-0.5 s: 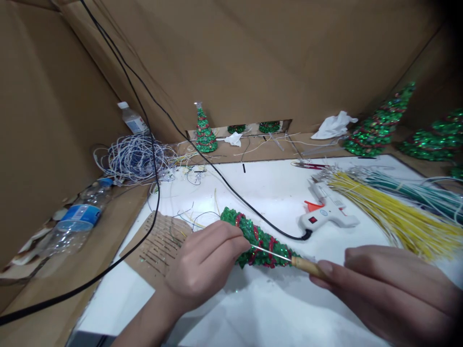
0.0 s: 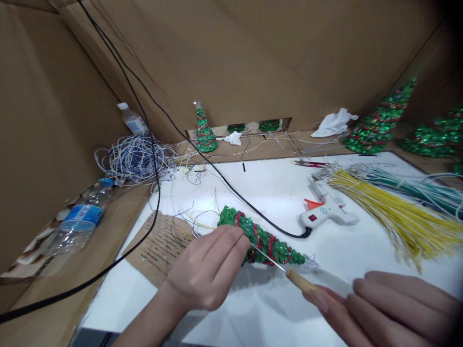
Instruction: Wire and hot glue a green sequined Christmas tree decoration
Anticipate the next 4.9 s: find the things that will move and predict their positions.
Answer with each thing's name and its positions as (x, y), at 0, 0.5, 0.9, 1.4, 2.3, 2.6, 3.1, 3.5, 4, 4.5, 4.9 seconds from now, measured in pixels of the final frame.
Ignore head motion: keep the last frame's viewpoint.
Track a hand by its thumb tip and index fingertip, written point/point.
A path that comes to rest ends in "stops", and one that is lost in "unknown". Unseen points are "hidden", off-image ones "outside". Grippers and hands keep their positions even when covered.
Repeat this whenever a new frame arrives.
wooden-handled awl: (295, 278) (304, 265) (307, 257) (301, 249) (298, 246) (297, 246) (290, 255) (288, 263) (283, 263) (281, 260) (282, 260)
left hand: (236, 256)/(249, 243) (230, 256)/(245, 248) (228, 237)/(236, 244) (246, 250)/(250, 242) (240, 251)/(251, 249) (245, 249)/(249, 250) (239, 243)/(243, 244) (235, 244)/(241, 245) (234, 241)/(234, 246) (231, 239)/(228, 249) (232, 240)/(231, 249)

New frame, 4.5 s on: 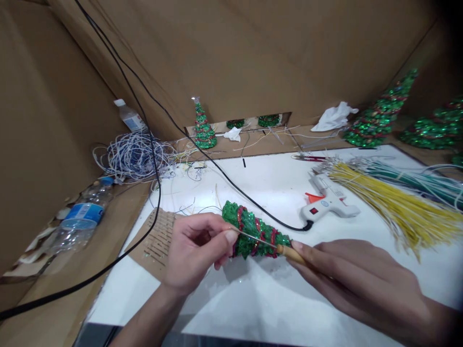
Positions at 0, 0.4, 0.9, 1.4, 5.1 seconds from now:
wooden-handled awl: (285, 251) (286, 250) (292, 245) (321, 285) (358, 328)
left hand: (235, 231)/(232, 241) (236, 233)/(235, 241) (215, 216)/(219, 247) (289, 253)/(295, 233) (312, 256)/(337, 285)
right hand: (305, 262)/(294, 256) (301, 259)/(288, 256) (302, 254)/(291, 252) (323, 298)/(318, 308) unknown

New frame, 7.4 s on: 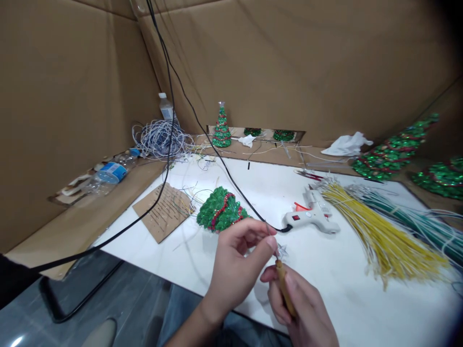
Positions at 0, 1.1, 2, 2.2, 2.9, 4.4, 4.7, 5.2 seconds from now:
left hand: (275, 237)/(275, 237) (275, 237)/(279, 247) (278, 235)/(281, 244) (278, 233)/(280, 250) (275, 233)/(279, 252) (274, 232)/(282, 252) (279, 238)/(282, 251) (282, 238)/(285, 259)
right hand: (288, 269)/(264, 285) (288, 272)/(263, 294) (293, 267)/(275, 287) (292, 266)/(276, 294) (290, 266)/(276, 295) (290, 266)/(278, 295) (292, 266)/(281, 297) (292, 269)/(284, 303)

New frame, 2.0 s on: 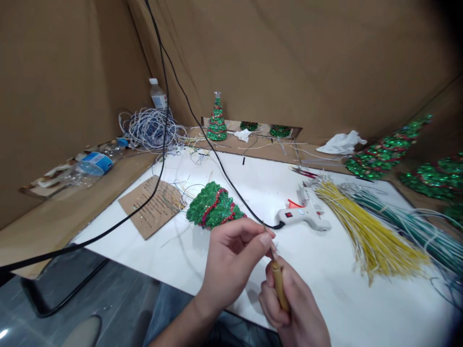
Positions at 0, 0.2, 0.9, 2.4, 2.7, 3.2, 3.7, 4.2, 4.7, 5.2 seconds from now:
left hand: (271, 234)/(274, 243) (271, 233)/(273, 250) (268, 232)/(271, 252) (267, 231)/(275, 253) (272, 238)/(274, 251) (275, 238)/(278, 259) (269, 232)/(274, 253) (269, 236)/(272, 249) (258, 236)/(269, 259) (266, 245)/(257, 238)
right hand: (285, 266)/(266, 286) (284, 266)/(266, 293) (281, 265)/(266, 294) (281, 264)/(268, 294) (284, 265)/(271, 296) (283, 268)/(274, 302) (278, 262)/(276, 298) (280, 264)/(273, 296) (280, 266)/(267, 296) (283, 267)/(269, 295)

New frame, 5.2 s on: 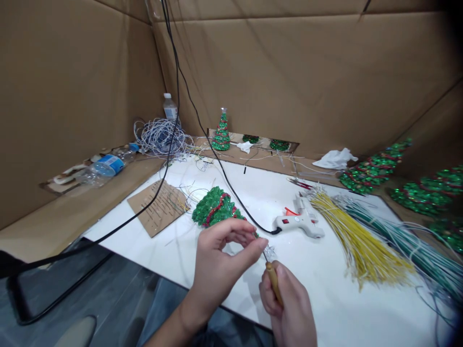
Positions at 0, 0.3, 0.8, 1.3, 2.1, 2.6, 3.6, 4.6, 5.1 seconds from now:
wooden-handled awl: (270, 269) (266, 270) (266, 268) (270, 272) (259, 267) (248, 274) stops
left hand: (264, 240)/(256, 234) (251, 234)/(254, 243) (241, 235)/(247, 242) (221, 219)/(228, 225) (230, 241)/(234, 233) (217, 263)/(208, 265) (209, 270)/(203, 272) (209, 271)/(198, 272) (210, 270)/(203, 273)
right hand: (278, 264)/(265, 292) (276, 268)/(263, 284) (278, 271)/(269, 277) (281, 268)/(270, 295) (265, 267)/(261, 276) (256, 272)/(257, 280) (255, 281)/(259, 277) (255, 281)/(259, 280) (256, 283)/(260, 282)

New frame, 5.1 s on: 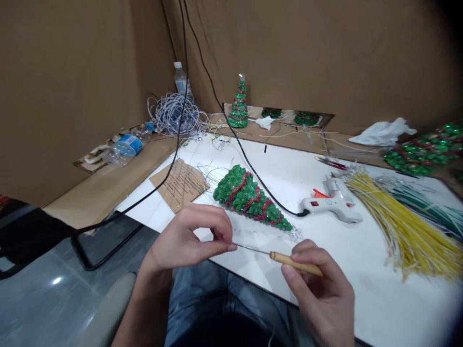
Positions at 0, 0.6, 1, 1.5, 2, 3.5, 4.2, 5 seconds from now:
left hand: (239, 248)/(231, 251) (239, 243)/(228, 245) (235, 246)/(237, 236) (234, 243)/(230, 247) (216, 220)/(216, 235) (222, 220)/(221, 198) (234, 234)/(237, 237) (234, 236)/(237, 237)
right hand: (286, 264)/(292, 264) (289, 263)/(295, 263) (288, 266)/(295, 266) (288, 260)/(289, 254) (293, 262)/(293, 260) stops

